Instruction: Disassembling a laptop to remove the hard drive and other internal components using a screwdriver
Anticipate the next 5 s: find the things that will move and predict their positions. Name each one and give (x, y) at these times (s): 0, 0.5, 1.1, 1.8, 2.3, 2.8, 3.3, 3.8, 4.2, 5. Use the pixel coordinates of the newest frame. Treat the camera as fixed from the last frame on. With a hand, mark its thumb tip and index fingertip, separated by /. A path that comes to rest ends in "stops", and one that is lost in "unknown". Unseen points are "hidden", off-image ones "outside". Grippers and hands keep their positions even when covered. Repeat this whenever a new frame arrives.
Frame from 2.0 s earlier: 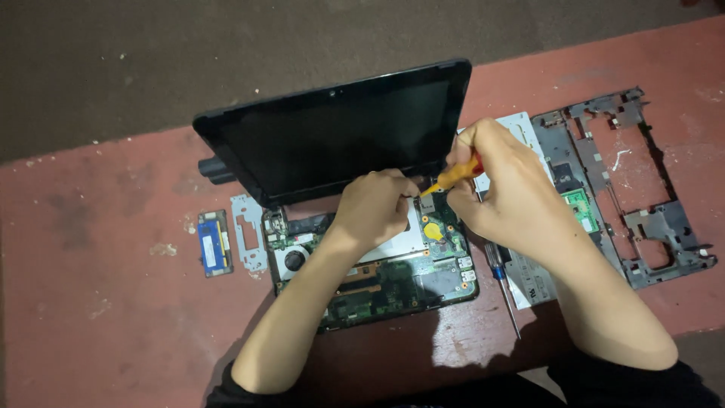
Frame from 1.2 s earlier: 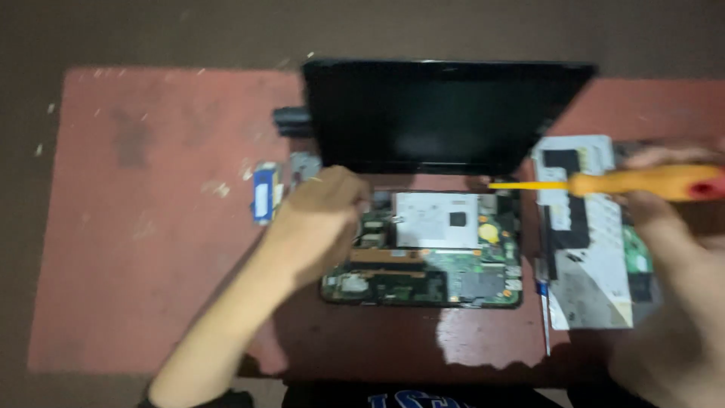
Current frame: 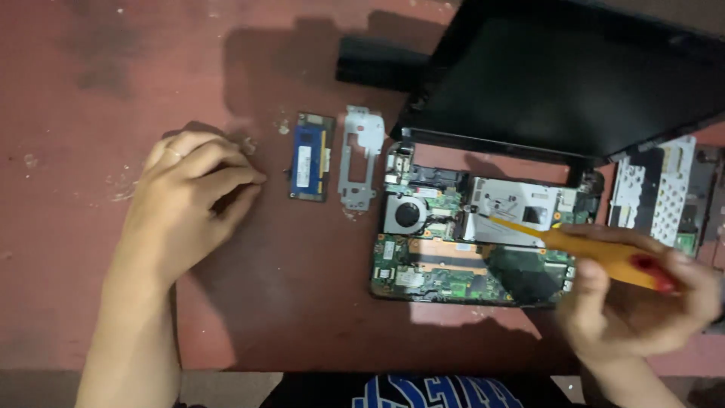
yellow screwdriver with red cap: (578, 246) (548, 238) (504, 268) (537, 259) (570, 251) (567, 257) (571, 240) (583, 234) (587, 238) (584, 242)
left hand: (256, 186)/(260, 180) (257, 185)/(261, 180) (249, 183)/(261, 180) (241, 175)/(269, 157) (552, 259)/(543, 235) (550, 260)/(512, 228) (532, 251)/(511, 202) (549, 249)/(528, 207) (548, 248)/(533, 210) (477, 234)/(506, 190)
right hand: (594, 265)/(676, 256) (551, 249)/(602, 245) (492, 289)/(523, 294) (513, 260)/(510, 246) (582, 275)/(531, 235) (560, 280)/(556, 232) (570, 251)/(583, 214) (567, 242)/(581, 209) (583, 260)/(585, 219) (600, 257)/(585, 234)

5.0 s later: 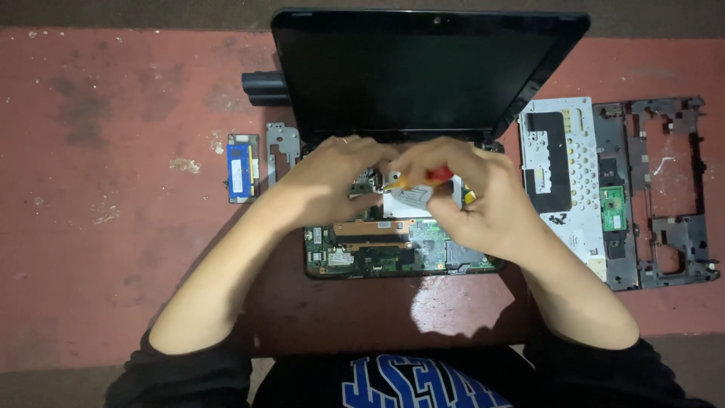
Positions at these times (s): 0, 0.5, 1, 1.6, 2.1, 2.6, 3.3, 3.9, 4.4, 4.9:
yellow screwdriver with red cap: (417, 179) (635, 157) hidden hidden (490, 204) (568, 230) (510, 207) (494, 219) (498, 218) (498, 214)
hard drive in silver caddy: (421, 194) (421, 194) (424, 191) (432, 194) (416, 184) (392, 153) (334, 213) (348, 216) (365, 222) (364, 222)
left hand: (381, 204)/(397, 163) (377, 188)/(400, 168) (438, 186)/(437, 183) (440, 191)/(433, 198) (441, 167)/(432, 180) (392, 135)/(405, 107) (329, 202)/(358, 179) (329, 207)/(362, 152) (356, 217)/(387, 195) (357, 217)/(383, 194)
right hand: (437, 190)/(411, 171) (658, 184)/(639, 190) unknown

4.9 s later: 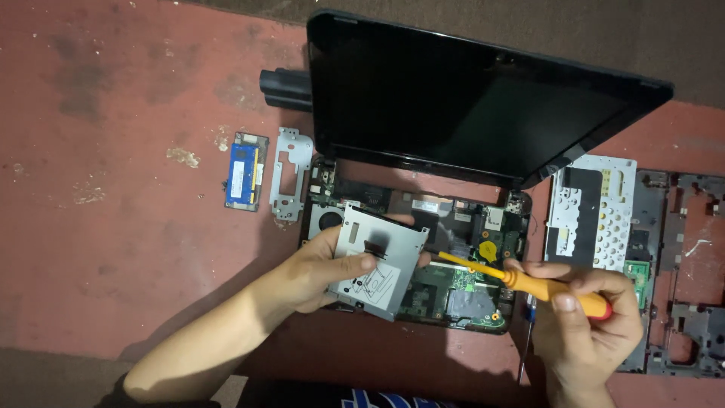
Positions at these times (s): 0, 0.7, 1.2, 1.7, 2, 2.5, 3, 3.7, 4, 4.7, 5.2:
yellow screwdriver with red cap: (527, 283) (515, 257) (517, 267) (518, 263) (513, 266) (520, 255) (515, 258) (501, 260) (507, 256) (507, 256) (517, 256)
hard drive in silver caddy: (377, 262) (382, 264) (378, 266) (375, 260) (372, 258) (380, 267) (372, 257) (367, 252) (369, 252) (368, 252) (364, 247)
left hand: (372, 262)/(403, 235) (385, 260)/(408, 235) (379, 259)/(399, 241) (372, 255)/(387, 237) (374, 253)/(398, 233) (383, 259)/(410, 235) (380, 252)/(406, 227) (373, 248)/(398, 214) (374, 246)/(395, 231) (373, 249)/(381, 242) (370, 245)/(390, 218)
right hand: (563, 293)/(568, 283) (540, 273)/(559, 250) (557, 275)/(549, 244) (567, 286)/(553, 261) (563, 282)/(555, 260) (575, 259)/(552, 245) (570, 260)/(542, 243) (551, 264)/(525, 253) (543, 279)/(545, 245) (535, 277)/(556, 249) (542, 282)/(574, 254)

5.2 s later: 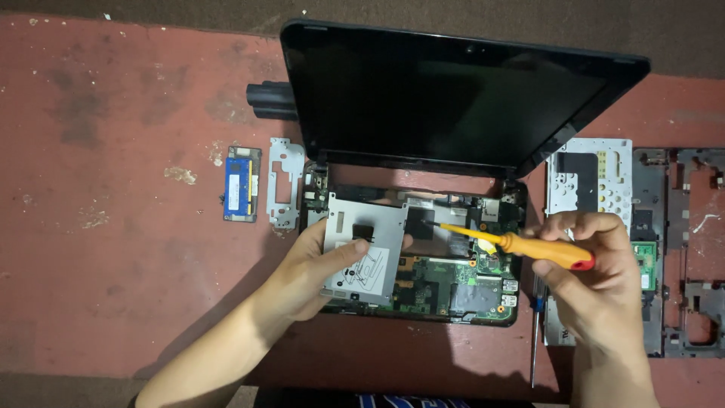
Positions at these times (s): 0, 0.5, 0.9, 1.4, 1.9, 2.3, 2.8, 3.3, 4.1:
yellow screwdriver with red cap: (517, 245) (519, 245) (484, 261) (506, 236) (497, 221) (496, 222) (533, 229) (517, 257) (525, 255)
hard drive in silver caddy: (364, 248) (355, 234) (354, 230) (354, 230) (354, 230) (354, 230) (354, 230) (354, 227) (244, 185)
tiny dark screw: (426, 222) (432, 221) (394, 248) (278, 232) (172, 218) (178, 215) hidden hidden hidden
left hand: (366, 245)/(386, 218) (361, 232)/(335, 185) (387, 261)/(382, 243) (224, 233)/(220, 235) (165, 218)/(167, 217) (171, 214)/(173, 208) (210, 234)/(200, 205) (380, 262)/(318, 215) (244, 207)/(261, 171)
right hand: (544, 269)/(572, 239) (544, 267)/(574, 236) (509, 276)/(528, 248) (526, 255)/(549, 225) (515, 235)/(539, 202) (515, 238)/(537, 207) (551, 250)/(585, 217) (542, 281)/(576, 249) (552, 275)/(583, 240)

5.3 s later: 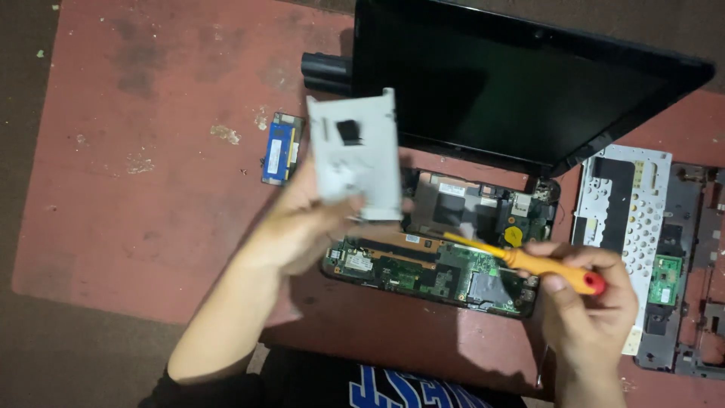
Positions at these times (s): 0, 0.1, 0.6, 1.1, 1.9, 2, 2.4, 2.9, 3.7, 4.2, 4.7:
yellow screwdriver with red cap: (523, 262) (515, 270) (526, 277) (524, 278) (512, 263) (517, 263) (514, 260) (510, 255) (513, 254) (511, 255) (506, 256)
hard drive in silver caddy: (356, 156) (384, 173) (396, 188) (396, 188) (395, 188) (396, 189) (394, 187) (395, 187) (396, 190) (393, 186) (390, 184)
left hand: (361, 207)/(361, 141) (386, 237)/(387, 147) (399, 245)/(397, 168) (399, 243)/(394, 164) (398, 241)/(392, 166) (398, 240)/(392, 166) (396, 241)/(387, 165) (398, 240)/(389, 165) (400, 242)/(395, 169) (399, 237)/(391, 163) (398, 236)/(392, 166)
right hand: (553, 280)/(563, 262) (545, 287)/(560, 272) (556, 294)/(582, 287) (551, 293)/(575, 289) (567, 270)/(555, 247) (548, 277)/(564, 251) (546, 280)/(559, 240) (565, 256)/(545, 230) (562, 263)/(551, 235) (549, 262)/(563, 236) (535, 266)/(544, 236)

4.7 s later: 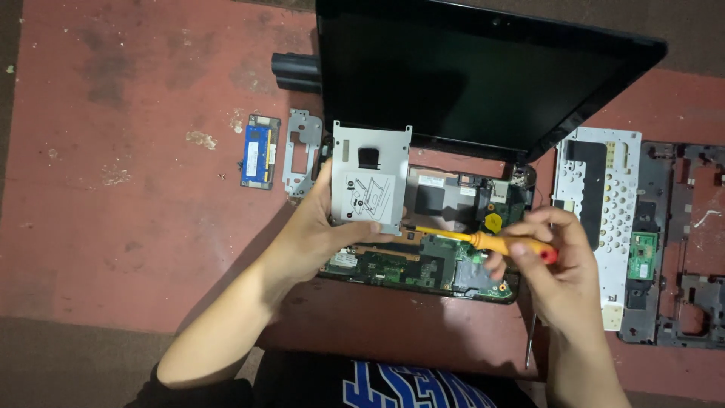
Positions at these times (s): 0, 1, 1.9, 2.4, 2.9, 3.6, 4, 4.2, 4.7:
yellow screwdriver with red cap: (487, 241) (517, 245) (434, 256) (449, 240) (484, 232) (550, 246) (621, 287) (626, 295) (584, 294)
hard drive in silver caddy: (369, 178) (362, 208) (350, 214) (350, 214) (350, 214) (355, 212) (434, 238) (451, 238) (438, 217)
tiny dark screw: (403, 227) (432, 220) (314, 244) (250, 211) (199, 185) hidden hidden hidden hidden
left hand: (379, 229)/(369, 160) (360, 213)/(354, 200) (305, 244)/(303, 244) (198, 186)/(195, 171) (193, 198)/(186, 183) (346, 242)/(330, 219) (422, 238)/(426, 227) (445, 243)/(455, 234) (432, 226)/(455, 226)
right hand: (515, 249)/(522, 220) (537, 265)/(571, 232) (458, 272)/(476, 240) (468, 256)/(492, 231) (505, 256)/(534, 214) (581, 250)/(615, 216) (666, 311)/(722, 273) (666, 323)/outside (610, 318)/(680, 326)

